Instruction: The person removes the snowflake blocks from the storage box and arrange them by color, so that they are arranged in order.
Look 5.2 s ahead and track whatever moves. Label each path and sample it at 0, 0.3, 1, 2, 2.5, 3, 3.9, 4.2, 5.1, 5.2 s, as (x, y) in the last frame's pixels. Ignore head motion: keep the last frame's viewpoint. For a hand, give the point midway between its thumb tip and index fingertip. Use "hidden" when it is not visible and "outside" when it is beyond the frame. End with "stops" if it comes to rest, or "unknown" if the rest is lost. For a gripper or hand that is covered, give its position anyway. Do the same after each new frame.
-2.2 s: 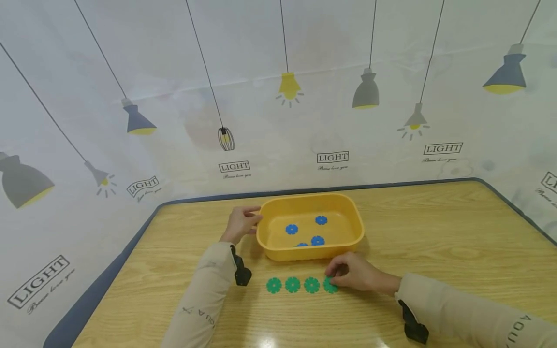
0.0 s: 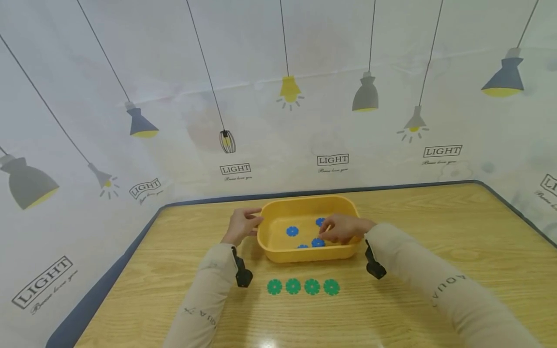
green snowflake block: hidden hidden hidden hidden hidden (275, 249) (276, 244) (278, 242) (283, 236) (285, 237)
blue snowflake block: (302, 246) (302, 246) (302, 246) (282, 247) (280, 247) (282, 247) (280, 239) (281, 238) (286, 234) hidden
right hand: (318, 233) (320, 238) (310, 242) (285, 244) (281, 243) (281, 244) (277, 240) (279, 238) (286, 236) (286, 236)

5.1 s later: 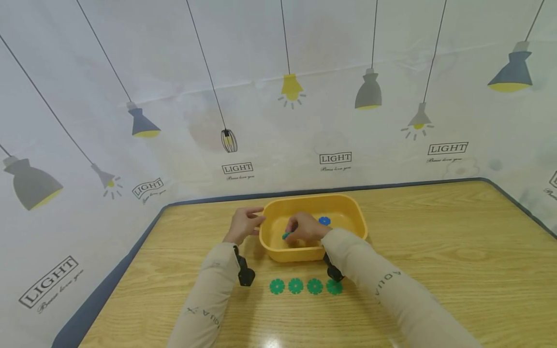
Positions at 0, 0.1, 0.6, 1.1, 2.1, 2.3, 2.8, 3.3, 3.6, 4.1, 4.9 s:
green snowflake block: (285, 236) (287, 237) (292, 236) (296, 242) (338, 236) (345, 243) (354, 275) (353, 283) stops
right hand: (288, 235) (289, 236) (290, 237) (292, 234) (333, 229) (340, 237) (347, 266) (346, 274) (345, 273) (346, 275) (335, 245)

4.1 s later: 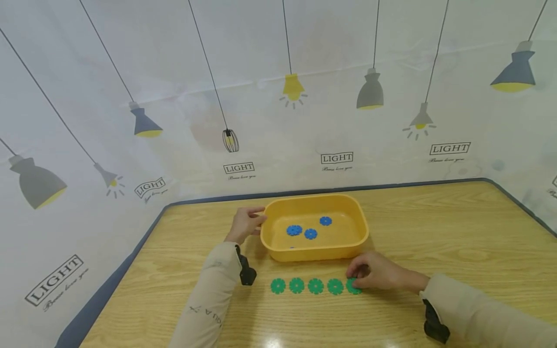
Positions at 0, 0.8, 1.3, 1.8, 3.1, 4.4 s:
blue snowflake block: (326, 221) (326, 221) (326, 221) (326, 221) (321, 230) (324, 234)
right hand: (347, 275) (336, 244) (327, 207) (321, 209) (318, 225) (320, 230)

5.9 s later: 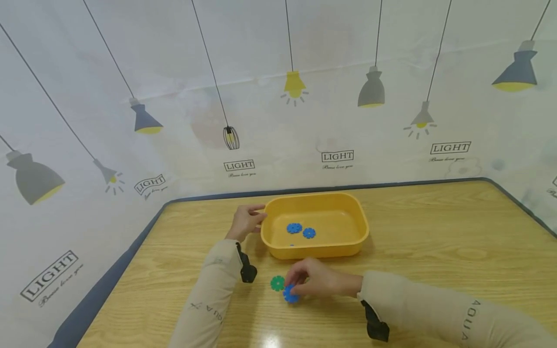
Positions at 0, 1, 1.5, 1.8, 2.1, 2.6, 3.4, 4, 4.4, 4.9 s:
blue snowflake block: (292, 294) (277, 305) stops
right hand: (289, 284) (276, 295) (277, 293) (282, 278) (296, 253) (307, 220) (306, 230) (309, 231) (313, 228) (312, 221)

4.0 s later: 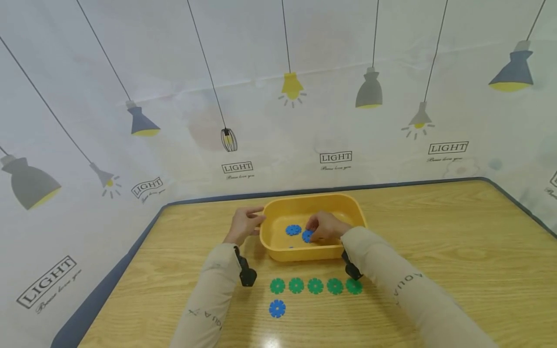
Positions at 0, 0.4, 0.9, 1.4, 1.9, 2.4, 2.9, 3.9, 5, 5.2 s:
blue snowflake block: (308, 236) (311, 236) (311, 228) (312, 233) (309, 266) (300, 290) (297, 301) (299, 308) stops
right hand: (309, 232) (312, 230) (311, 222) (312, 225) (306, 257) (298, 279) (294, 290) (296, 287) (292, 215) (289, 216)

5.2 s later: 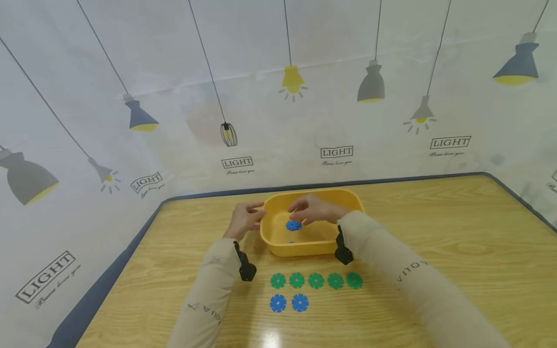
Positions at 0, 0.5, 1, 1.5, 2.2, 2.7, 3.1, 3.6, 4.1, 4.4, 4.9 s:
blue snowflake block: (292, 225) (292, 225) (292, 225) (287, 228) (287, 233) (282, 238) stops
blue snowflake block: (296, 225) (296, 225) (294, 226) (292, 226) (292, 228) (295, 233) (291, 230) (291, 232) (292, 229) (298, 228) (312, 237)
right hand: (290, 212) (290, 214) (290, 224) (288, 225) (291, 230) (287, 225) (290, 227) (291, 228) (291, 223) (296, 222) (311, 231)

